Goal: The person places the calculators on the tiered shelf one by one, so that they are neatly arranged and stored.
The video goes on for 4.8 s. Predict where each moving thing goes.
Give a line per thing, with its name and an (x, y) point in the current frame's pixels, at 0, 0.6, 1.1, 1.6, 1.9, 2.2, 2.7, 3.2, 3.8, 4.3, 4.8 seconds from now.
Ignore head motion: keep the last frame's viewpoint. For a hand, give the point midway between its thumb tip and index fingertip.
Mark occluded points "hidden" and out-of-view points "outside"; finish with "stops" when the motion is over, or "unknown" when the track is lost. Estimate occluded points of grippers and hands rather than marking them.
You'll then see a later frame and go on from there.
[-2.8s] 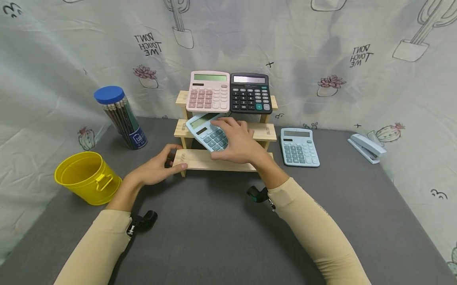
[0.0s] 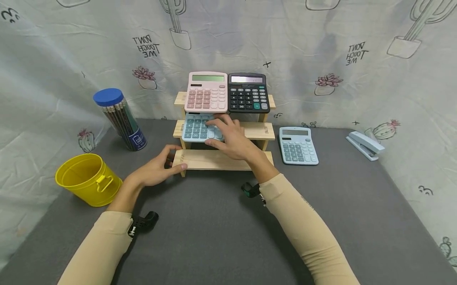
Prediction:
right hand: (203, 132) (202, 133) (203, 133) (212, 140) (232, 144) (243, 148) (263, 148) (279, 146) (285, 142) stops

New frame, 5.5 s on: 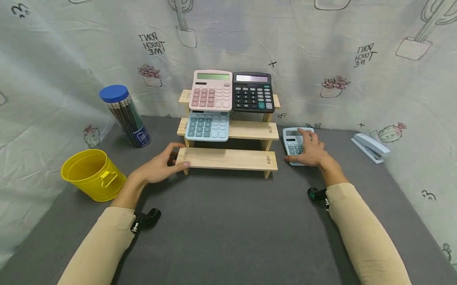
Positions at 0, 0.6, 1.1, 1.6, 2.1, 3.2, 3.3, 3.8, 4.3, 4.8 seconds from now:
light blue calculator: (301, 146) (301, 147) (307, 145) (305, 145) (298, 142) (269, 140) (266, 140) (259, 135) (255, 130) (252, 131)
right hand: (292, 143) (294, 144) (301, 142) (298, 144) (290, 142) (259, 147) (257, 148) (249, 140) stops

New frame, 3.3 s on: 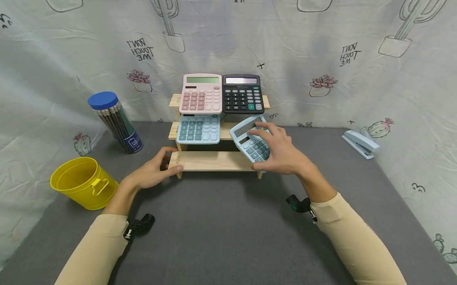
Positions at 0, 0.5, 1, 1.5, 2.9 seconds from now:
light blue calculator: (254, 140) (248, 136) (243, 132) (241, 132) (240, 127)
right hand: (248, 149) (240, 142) (237, 140) (238, 141) (236, 131)

